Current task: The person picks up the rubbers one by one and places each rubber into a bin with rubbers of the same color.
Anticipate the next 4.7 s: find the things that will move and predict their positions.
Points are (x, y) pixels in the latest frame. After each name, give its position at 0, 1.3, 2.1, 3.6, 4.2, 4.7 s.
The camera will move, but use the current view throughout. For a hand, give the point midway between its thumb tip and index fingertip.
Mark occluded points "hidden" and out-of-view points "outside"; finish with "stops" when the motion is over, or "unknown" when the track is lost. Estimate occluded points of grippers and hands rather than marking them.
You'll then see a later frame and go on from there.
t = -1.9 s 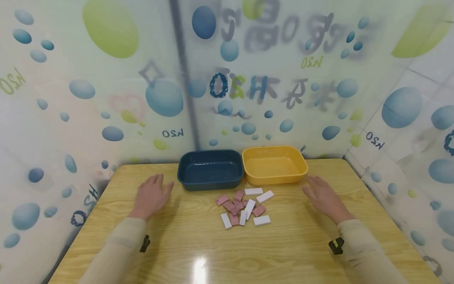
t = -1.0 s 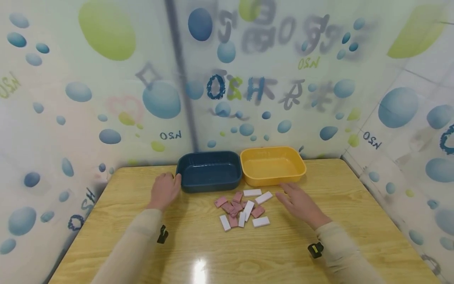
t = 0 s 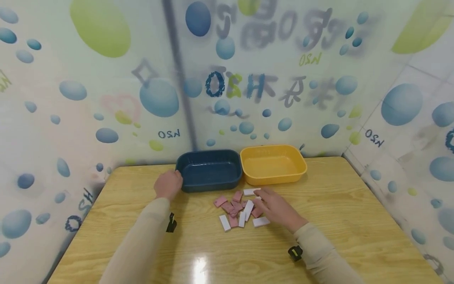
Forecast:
pink eraser: (236, 210) (235, 210) (236, 208) (235, 180) (231, 174) (232, 174)
right hand: (250, 197) (233, 215) (234, 212) (234, 183) (230, 179) (231, 177)

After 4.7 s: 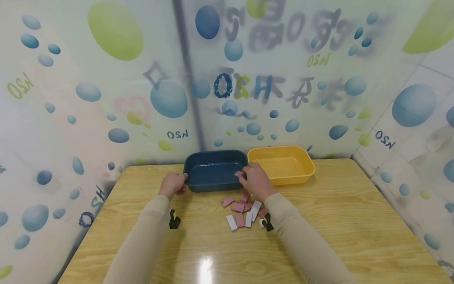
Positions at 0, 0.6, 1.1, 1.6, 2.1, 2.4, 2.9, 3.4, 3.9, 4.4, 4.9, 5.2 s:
right hand: (238, 177) (238, 175) (243, 180) (249, 187) (252, 195) (253, 198) (257, 203) (259, 208) (263, 209) (264, 210) stops

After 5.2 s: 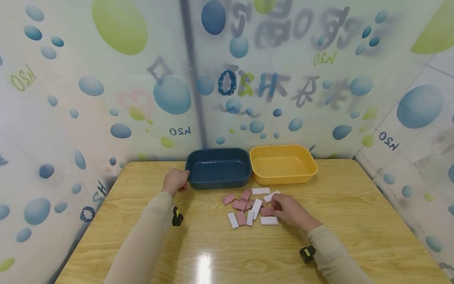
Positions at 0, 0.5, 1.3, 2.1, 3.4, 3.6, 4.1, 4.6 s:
pink eraser: (267, 211) (267, 211) (262, 196) (253, 182) (244, 175) stops
right hand: (268, 210) (266, 209) (262, 196) (254, 183) (243, 172) (245, 172) (246, 180) (250, 190)

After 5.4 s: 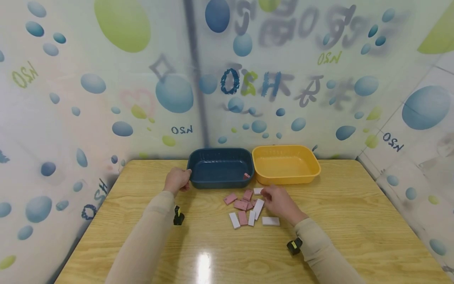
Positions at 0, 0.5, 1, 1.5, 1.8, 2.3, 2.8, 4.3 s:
pink eraser: hidden hidden hidden (262, 197) (263, 196) (263, 193) (260, 188) (245, 175)
right hand: (259, 199) (258, 202) (259, 204) (258, 199) (262, 195) (261, 194) (261, 189) (246, 177)

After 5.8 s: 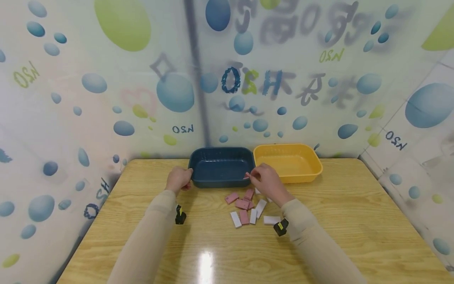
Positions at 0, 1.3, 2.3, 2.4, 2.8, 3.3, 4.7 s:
right hand: (247, 178) (244, 199) (242, 207) (242, 206) (243, 206) (243, 206) (241, 198)

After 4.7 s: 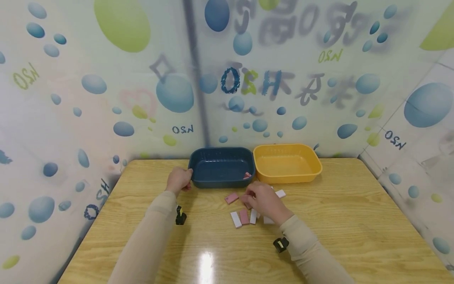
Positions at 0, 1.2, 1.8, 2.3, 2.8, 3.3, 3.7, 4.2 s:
pink eraser: (246, 199) (246, 180) (246, 174) (245, 175) (244, 175) (238, 172) stops
right hand: (241, 198) (244, 179) (243, 173) (241, 174) (241, 173) (243, 173) (244, 176) (243, 187)

